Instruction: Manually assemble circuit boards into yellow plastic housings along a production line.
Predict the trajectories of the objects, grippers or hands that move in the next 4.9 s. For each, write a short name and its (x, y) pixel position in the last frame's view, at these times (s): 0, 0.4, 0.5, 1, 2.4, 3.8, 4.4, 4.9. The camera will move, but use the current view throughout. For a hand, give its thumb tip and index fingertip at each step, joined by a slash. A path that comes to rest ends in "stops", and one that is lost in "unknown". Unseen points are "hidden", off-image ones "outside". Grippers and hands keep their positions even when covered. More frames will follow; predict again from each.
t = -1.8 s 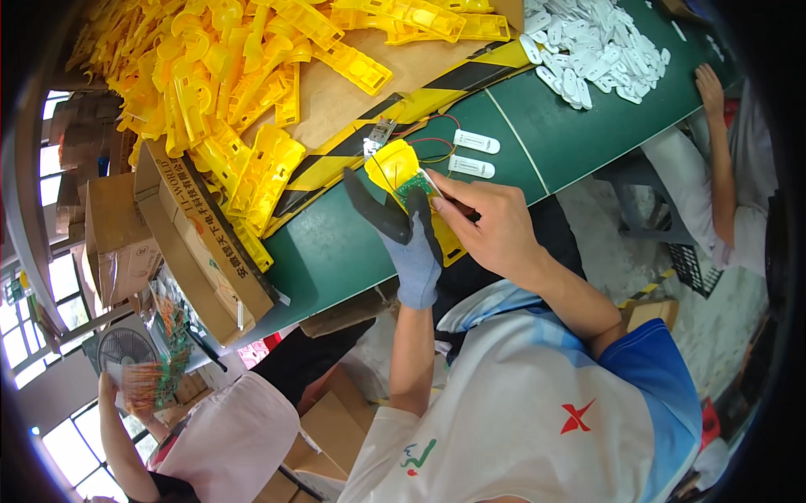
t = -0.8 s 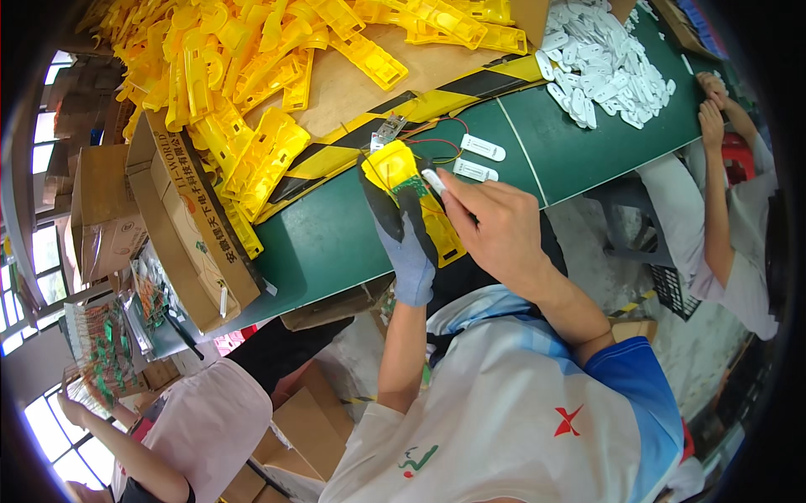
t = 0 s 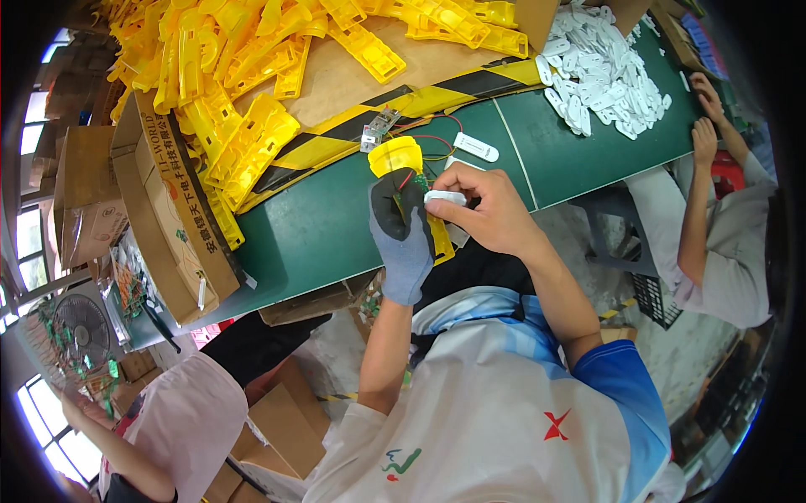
yellow plastic housing: (416, 199) (412, 198) (409, 198) (406, 201) (383, 210) (389, 219) (480, 188) (682, 113)
green circuit board with wires: (417, 184) (418, 184) (416, 183) (412, 179) (418, 179) (421, 184) (471, 189) (682, 110)
small white plastic piece: (445, 199) (449, 193) (447, 191) (451, 172) (426, 178) (429, 181) (487, 182) hidden
left hand: (409, 194)/(399, 175) (410, 191)/(399, 176) (409, 191)/(399, 176) (406, 187)/(398, 173) (417, 186)/(408, 172) (416, 195)/(411, 180) (466, 212)/(444, 170) (381, 173)/(342, 141)
right hand: (434, 199)/(438, 195) (434, 199)/(439, 197) (433, 197)/(438, 195) (441, 182)/(437, 168) (435, 198)/(419, 162) (435, 199)/(426, 171) (473, 250)/(485, 159) (674, 123)/(692, 110)

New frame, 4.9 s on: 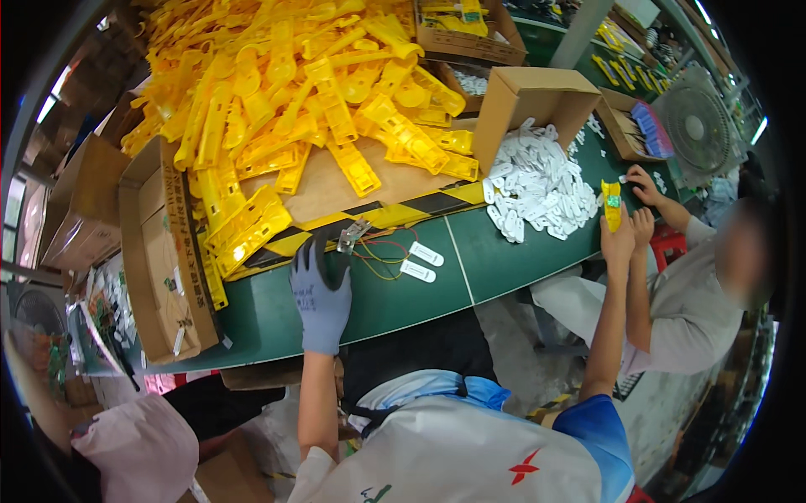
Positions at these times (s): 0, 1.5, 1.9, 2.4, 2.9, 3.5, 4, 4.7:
yellow plastic housing: (612, 205) (644, 291) stops
yellow plastic housing: (254, 239) (254, 239) (254, 239) (254, 239) (254, 239) (253, 235) (300, 254) (389, 260)
green circuit board with wires: (356, 230) (444, 207) (467, 214) (405, 276) (411, 280) (410, 272) (387, 256) (390, 247)
left hand: (348, 269)/(321, 239) (448, 263)/(417, 218) (417, 294)/(410, 260) (401, 294)/(393, 279) (404, 296)/(398, 284) (266, 261)/(239, 240) (333, 276)/(307, 244) (365, 249)/(397, 242)
right hand: (605, 215)/(624, 199) (448, 225)/(457, 207) (472, 207)/(464, 216) (417, 276)/(403, 276) (424, 286)/(419, 276) (421, 276)/(418, 268) (403, 259)/(397, 248) (402, 245)/(398, 238)

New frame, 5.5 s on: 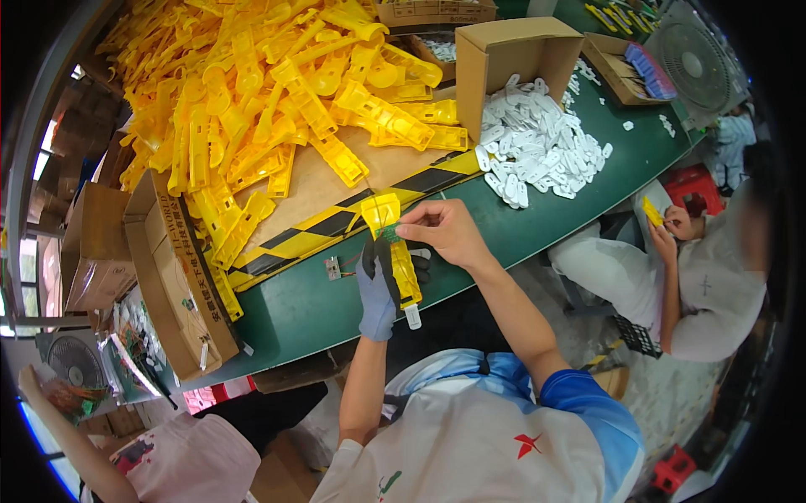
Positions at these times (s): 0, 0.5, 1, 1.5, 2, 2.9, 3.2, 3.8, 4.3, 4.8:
yellow plastic housing: (394, 251) (393, 252) (397, 256) (400, 255) (411, 251) (412, 254) (409, 257) (406, 261) (598, 192) (618, 151)
green circuit board with wires: (389, 234) (390, 234) (392, 239) (398, 236) (412, 234) (414, 234) (411, 238) (408, 246) (598, 180) (620, 148)
small white plastic piece: hidden hidden (520, 191) (524, 178) (425, 228) (425, 232) (420, 237) (416, 244) (609, 180) hidden
green circuit board with wires: (334, 268) (334, 268) (334, 268) (334, 268) (334, 268) (334, 268) (334, 268) (334, 268) (334, 268) (357, 265)
left hand: (384, 240)/(396, 236) (381, 239)/(394, 236) (396, 238)/(400, 239) (394, 234)/(404, 235) (410, 242)/(399, 221) (414, 244)/(406, 227) (409, 248)/(405, 233) (412, 263)/(405, 239) (421, 302)/(402, 254) (380, 264)/(367, 244)
right hand: (400, 232)/(402, 225) (405, 235)/(407, 236) (513, 190)/(519, 182) (522, 182)/(522, 174) (431, 245)/(429, 222) (426, 251)/(419, 220) (423, 257)/(414, 224) (424, 271)/(417, 234) (586, 209)/(600, 178) (624, 159)/(634, 153)

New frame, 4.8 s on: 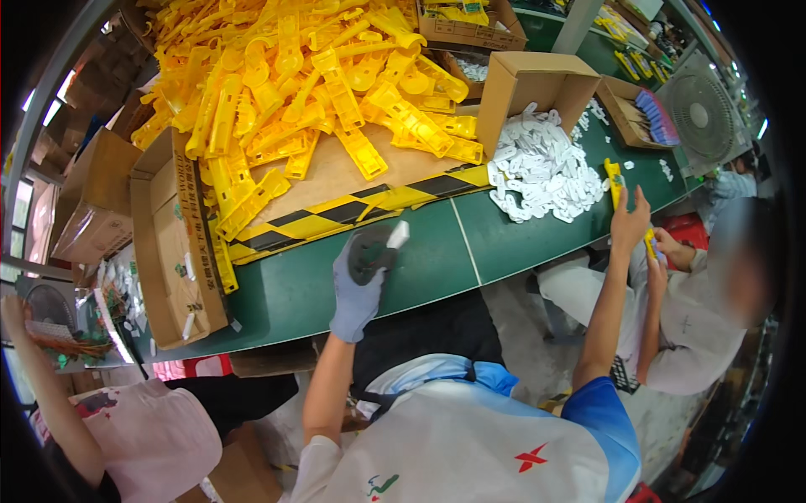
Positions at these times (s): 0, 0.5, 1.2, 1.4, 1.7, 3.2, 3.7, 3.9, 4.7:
yellow plastic housing: (253, 204) (253, 204) (253, 204) (253, 204) (253, 204) (302, 227) (377, 236) (378, 236) (377, 245)
green circuit board with wires: (361, 255) (421, 264) (397, 278) (391, 270) (412, 279) (390, 271) (386, 232) (384, 224) (371, 225)
left hand: (386, 256)/(375, 236) (312, 262)/(338, 221) (324, 295)/(339, 280) (367, 278)/(363, 264) (394, 281)/(384, 265) (301, 218)/(287, 204) (355, 229)/(369, 210) (361, 227)/(377, 214) (362, 233)/(371, 230)
right hand: (620, 192)/(630, 188) (406, 281)/(397, 261) (394, 294)/(391, 271) (399, 283)/(382, 269) (424, 280)/(400, 264) (405, 270)/(402, 264) (396, 232)/(394, 226) (395, 223)/(394, 218) (379, 224)/(383, 226)

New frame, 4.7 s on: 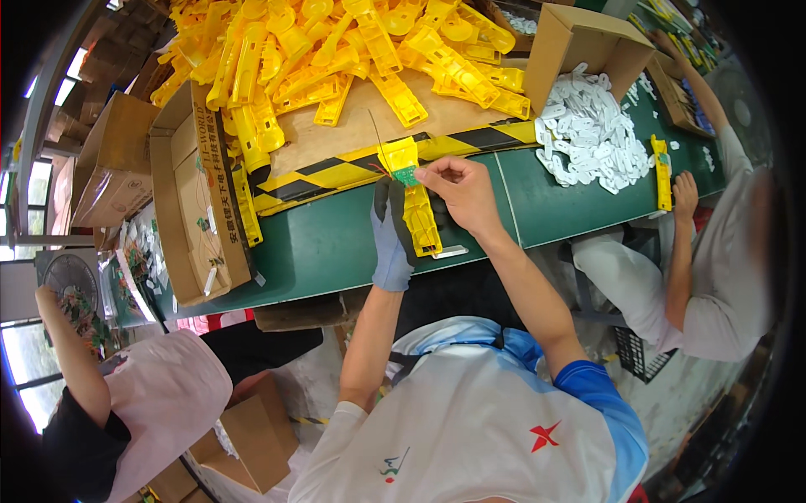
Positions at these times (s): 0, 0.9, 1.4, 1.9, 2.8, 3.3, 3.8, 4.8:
yellow plastic housing: (413, 197) (412, 204) (418, 200) (425, 197) (435, 200) stops
green circuit board with wires: (407, 176) (404, 186) (412, 183) (424, 181) (440, 182) (428, 184) (432, 187) (440, 182)
small white plastic piece: hidden (561, 175) (571, 162) (440, 187) (455, 179) (441, 182) (442, 187) (448, 179)
left hand: (397, 184)/(406, 181) (407, 183)/(411, 184) (402, 184)/(419, 183) (421, 193)/(415, 172) (435, 192)/(412, 165) (429, 193)/(416, 171) (433, 201)/(424, 177) (437, 191)/(427, 170)
right hand: (416, 175)/(420, 177) (555, 181)/(560, 171) (567, 166)/(569, 161) (445, 193)/(443, 195) (457, 197)/(454, 174) (446, 202)/(439, 173) (447, 204)/(440, 175) (451, 196)/(444, 170)

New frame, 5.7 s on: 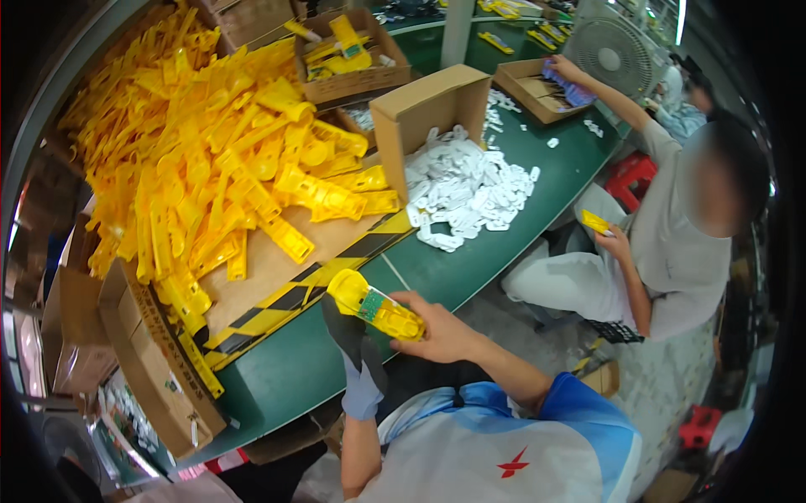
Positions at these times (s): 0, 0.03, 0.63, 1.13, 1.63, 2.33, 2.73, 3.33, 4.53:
yellow plastic housing: (375, 307) (382, 300) (525, 154) (530, 151) (535, 152) (534, 151) (535, 151) (542, 147) (459, 256)
green circuit board with wires: (370, 304) (377, 298) hidden hidden hidden hidden (531, 140) hidden (436, 247)
left hand: (370, 332)/(344, 303) (373, 334)/(343, 302) (366, 349)/(353, 324) (420, 334)/(413, 307) (434, 328)/(429, 299) (378, 344)/(368, 321) (377, 343)/(371, 320) unknown
right hand: (398, 346)/(390, 291) (408, 333)/(404, 282) (537, 174)/(548, 161) (528, 182)/(550, 162) (537, 175)/(540, 175) (546, 175)/(546, 172) (549, 185)/(554, 175) (552, 173)/(554, 173) (512, 297)/(508, 288)

